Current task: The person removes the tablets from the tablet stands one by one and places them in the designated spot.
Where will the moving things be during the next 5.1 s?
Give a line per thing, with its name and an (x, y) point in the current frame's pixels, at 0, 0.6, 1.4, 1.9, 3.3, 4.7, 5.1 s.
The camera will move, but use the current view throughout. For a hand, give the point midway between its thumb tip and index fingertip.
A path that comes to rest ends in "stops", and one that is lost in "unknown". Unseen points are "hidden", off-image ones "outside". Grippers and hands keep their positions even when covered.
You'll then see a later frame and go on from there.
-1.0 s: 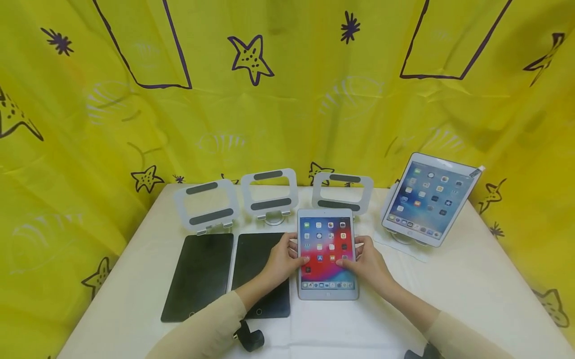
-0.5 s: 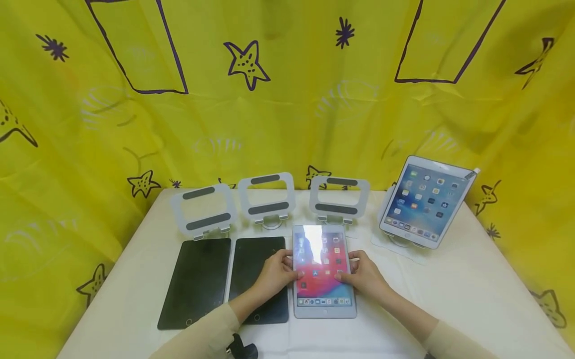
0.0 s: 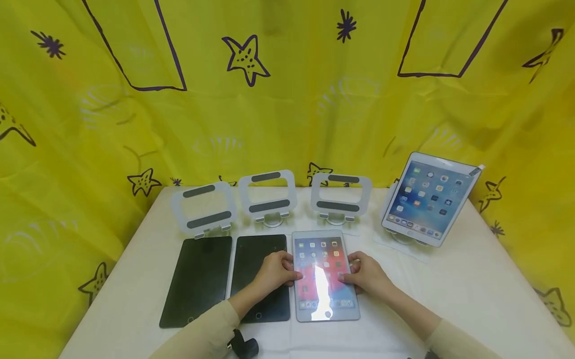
left hand: (302, 269) (304, 269) (303, 258) (312, 244) (371, 215) (408, 195) (408, 196)
right hand: (348, 272) (348, 274) (357, 267) (379, 252) (453, 222) (458, 208) (463, 212)

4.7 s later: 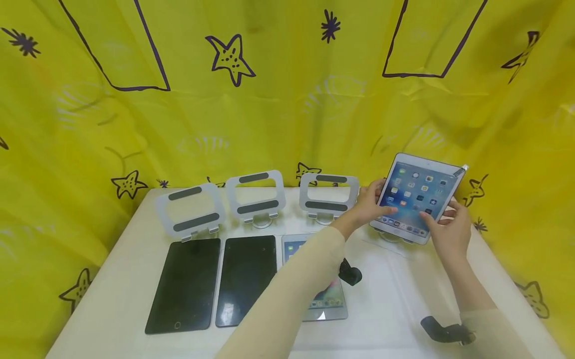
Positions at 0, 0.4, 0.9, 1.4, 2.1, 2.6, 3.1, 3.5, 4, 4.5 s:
white tablet with blue wallpaper: (415, 198) (420, 203) (419, 205) (412, 204) (397, 217) (386, 232) (380, 252) (379, 268) (381, 286) (379, 276)
left hand: (395, 194) (394, 195) (394, 197) (386, 199) (375, 213) (367, 229) (362, 249) (359, 263) (360, 280) (358, 273)
right hand: (443, 206) (447, 210) (447, 213) (441, 214) (428, 221) (416, 235) (409, 254) (408, 268) (408, 285) (404, 276)

